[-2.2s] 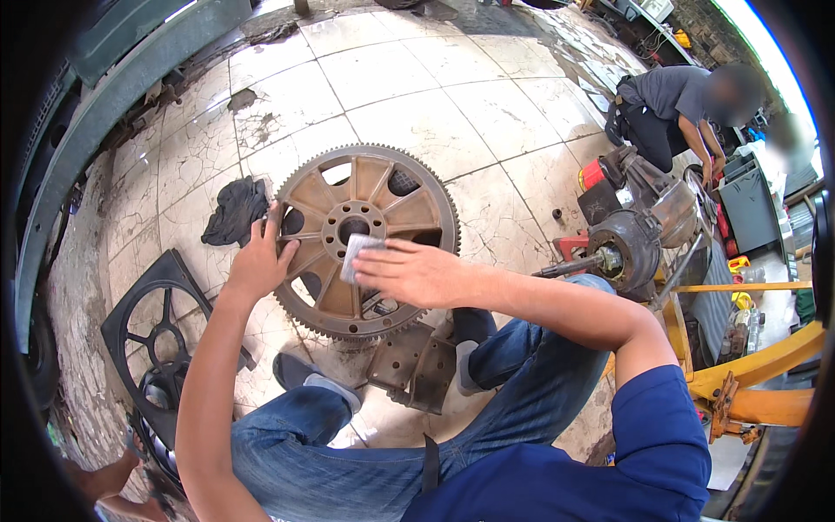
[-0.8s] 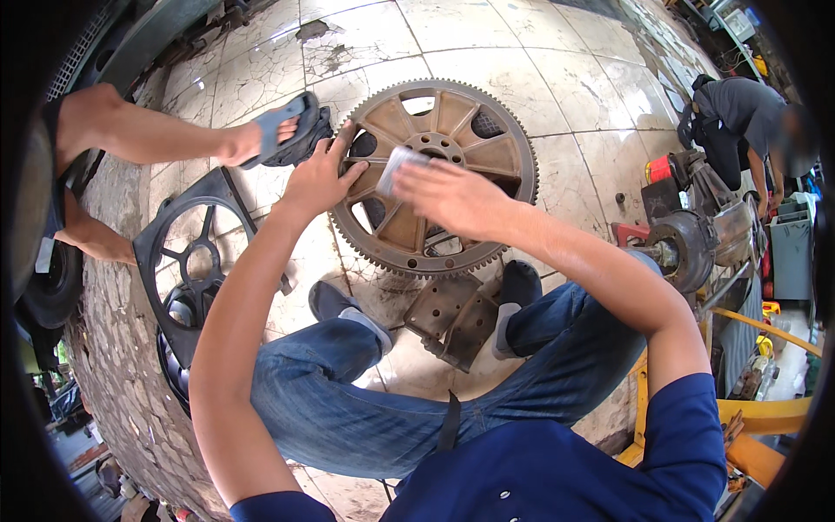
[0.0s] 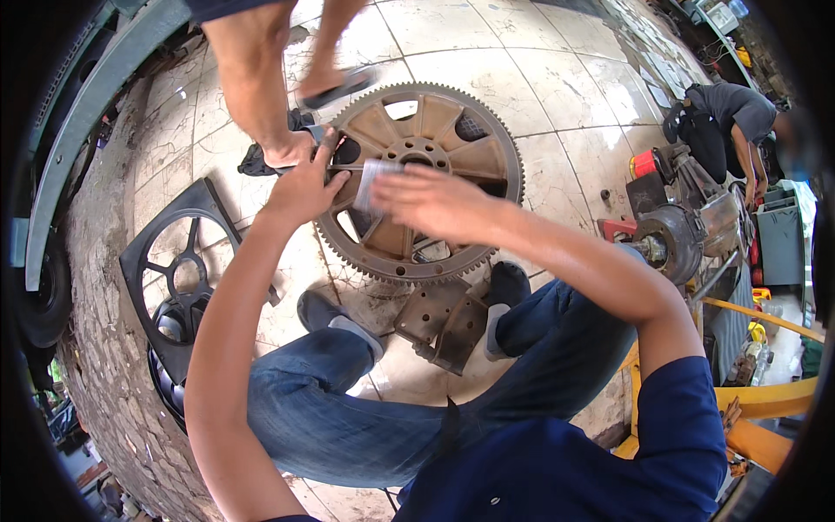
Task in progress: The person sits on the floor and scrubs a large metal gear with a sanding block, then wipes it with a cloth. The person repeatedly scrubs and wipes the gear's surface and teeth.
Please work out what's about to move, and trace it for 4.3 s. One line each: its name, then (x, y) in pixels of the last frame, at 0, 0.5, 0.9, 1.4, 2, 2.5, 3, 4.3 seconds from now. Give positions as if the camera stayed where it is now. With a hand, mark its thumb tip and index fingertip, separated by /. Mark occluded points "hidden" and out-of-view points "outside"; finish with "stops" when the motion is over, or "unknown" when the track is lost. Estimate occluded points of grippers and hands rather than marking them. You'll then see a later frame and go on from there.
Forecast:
folded sandpaper, grey and red: (378, 187) (430, 127) (428, 132) (390, 177) (412, 144) (403, 142) (371, 178) (410, 170)
left hand: (347, 173)/(333, 127) (358, 190)/(329, 128) (320, 148)/(300, 135) (323, 154)/(307, 162) (325, 154)/(305, 160) (318, 157)/(299, 163) (319, 155)/(306, 128) (326, 156)/(314, 130)
right hand: (405, 203)/(381, 184) (432, 165)/(412, 139) (430, 172)/(411, 148) (411, 203)/(391, 182) (422, 180)/(400, 157) (404, 180)/(389, 153) (387, 192)/(363, 169) (423, 200)/(407, 173)

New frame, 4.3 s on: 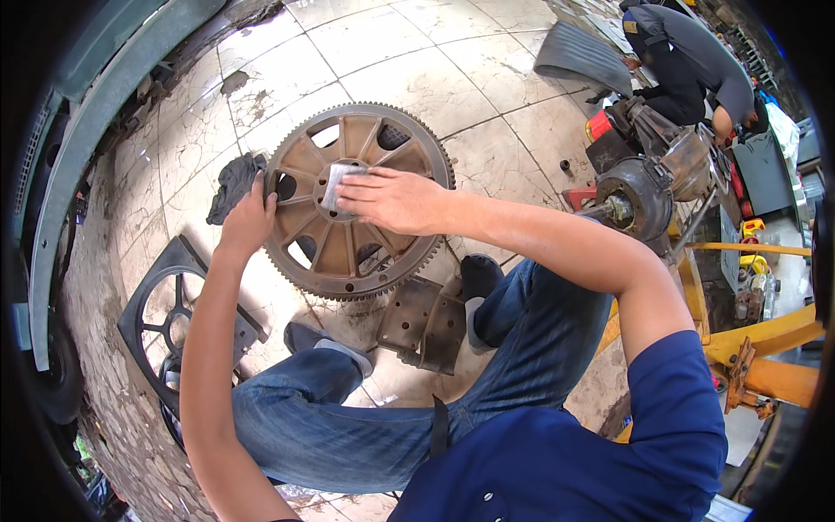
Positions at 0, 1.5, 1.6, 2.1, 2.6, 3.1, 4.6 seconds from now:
folded sandpaper, grey and red: (346, 189) (337, 185) (331, 210) (348, 153) (331, 197) (370, 168) (319, 218)
right hand: (364, 214)/(343, 192) (350, 224)/(326, 205) (353, 234)/(326, 217) (364, 185)/(342, 167) (357, 228)/(332, 210) (396, 202)/(369, 182) (346, 247)/(319, 232)

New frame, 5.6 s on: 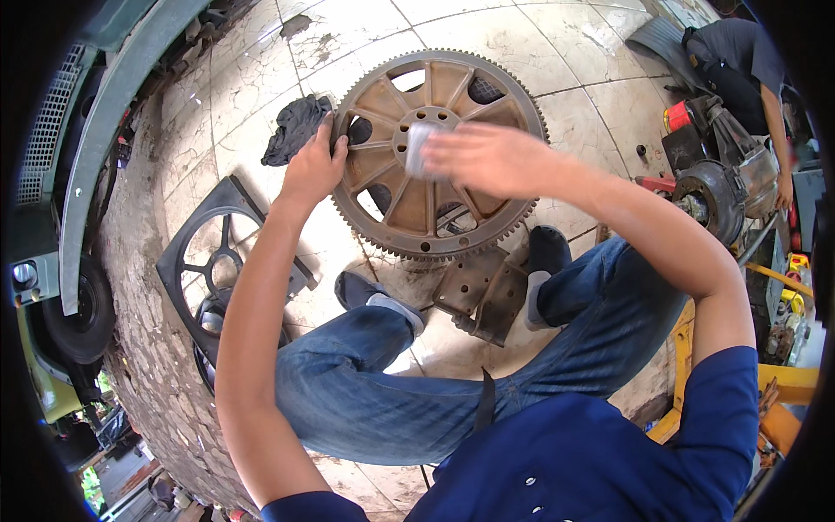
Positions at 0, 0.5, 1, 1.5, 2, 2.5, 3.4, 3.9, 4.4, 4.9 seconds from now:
folded sandpaper, grey and red: (427, 151) (441, 119) (422, 167) (442, 135) (423, 150) (403, 190) (419, 133) (443, 136) (515, 192) (520, 184)
left hand: (342, 139)/(328, 115) (347, 137)/(331, 116) (349, 136)/(333, 114) (367, 129)/(372, 83) (371, 149)/(396, 105) (319, 155)/(317, 113) (401, 149)/(415, 125) (427, 158)/(443, 131) (520, 224)/(538, 189) (524, 204)/(540, 175)
right hand: (462, 180)/(430, 162) (461, 164)/(433, 140) (452, 173)/(428, 149) (463, 169)/(442, 145) (444, 179)/(428, 151) (430, 207)/(405, 196) (465, 139)/(450, 110) (507, 109)/(497, 85) (507, 96)/(495, 73) (513, 93)/(504, 78)

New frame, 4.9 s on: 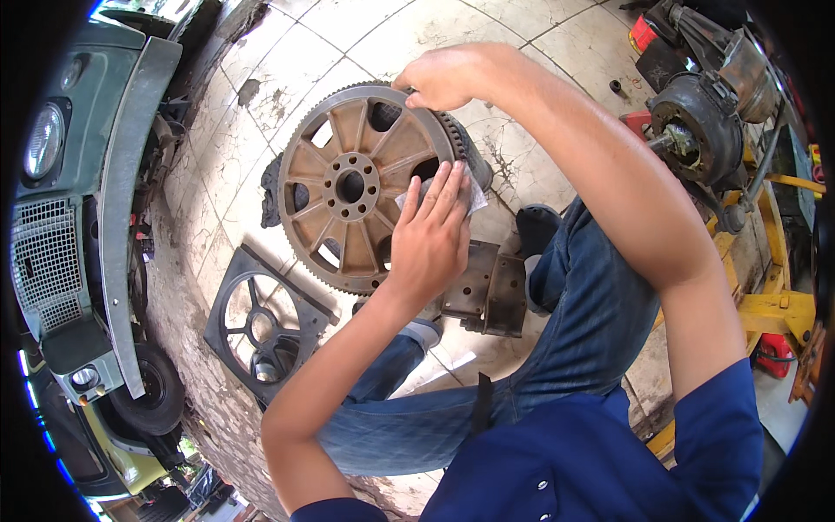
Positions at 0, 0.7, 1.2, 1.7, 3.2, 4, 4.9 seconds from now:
folded sandpaper, grey and red: (446, 196) (410, 134) (410, 114) (414, 128) (316, 118) (372, 106) (379, 104)
left hand: (458, 214)/(465, 178) (431, 150)/(430, 118) (422, 130)/(423, 102) (418, 148)/(424, 117) (328, 123)/(317, 104) (381, 115)/(377, 87) (386, 119)/(380, 89)
right hand: (410, 106)/(403, 90) (409, 98)/(405, 92) (409, 79)/(414, 77) (408, 75)/(414, 69) (419, 49)/(416, 50) (424, 56)/(419, 58) (421, 77)/(421, 74)

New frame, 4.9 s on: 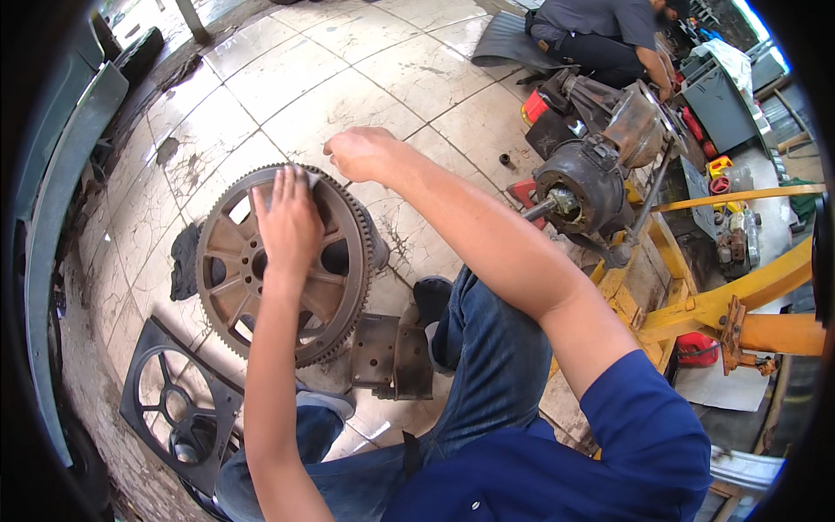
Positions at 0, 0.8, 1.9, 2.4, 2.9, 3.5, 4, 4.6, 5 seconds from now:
folded sandpaper, grey and red: (298, 183) (314, 182) (287, 226) (293, 216) (326, 349) (311, 334) (296, 315) (300, 329) (298, 323)
left hand: (303, 198)/(300, 168) (330, 194)/(326, 169) (284, 251)/(272, 251) (203, 281)/(189, 257) (222, 289)/(205, 279) (219, 287)/(207, 286) stops
right hand: (337, 159)/(335, 156) (389, 195)/(369, 182) (303, 245)/(278, 222) (338, 220)/(300, 206) (362, 355)/(321, 361) (346, 345)/(303, 346) (330, 321)/(289, 324) (328, 330)/(286, 335) (323, 332)/(293, 327)

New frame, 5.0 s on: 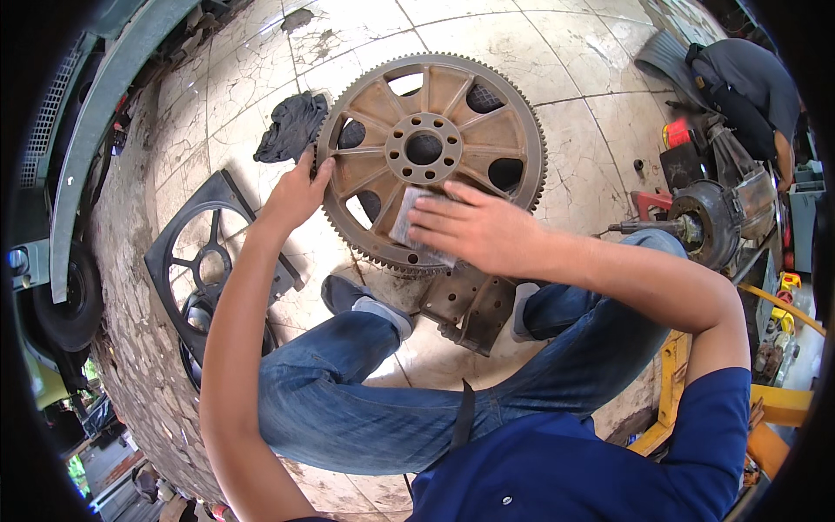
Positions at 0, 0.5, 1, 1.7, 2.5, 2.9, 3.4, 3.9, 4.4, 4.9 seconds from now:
folded sandpaper, grey and red: (425, 224) (418, 245) (454, 104) (446, 133) (407, 145) (417, 173) (460, 147) (396, 202) (467, 149) (448, 122)
left hand: (329, 161)/(310, 154) (326, 159)/(303, 150) (325, 162)/(302, 154) (335, 156)/(320, 116) (366, 177)/(373, 140) (355, 167)/(366, 135) (356, 169)/(367, 137) (352, 163)/(365, 135) (443, 147)/(440, 129) (375, 175)/(375, 130)
right hand: (450, 245)/(418, 227) (447, 257)/(405, 246) (470, 129)/(426, 102) (468, 162)/(440, 135) (430, 175)/(404, 145) (440, 204)/(408, 175) (480, 180)/(452, 149) (415, 211)/(387, 187) (472, 156)/(451, 138) (449, 155)/(422, 124)

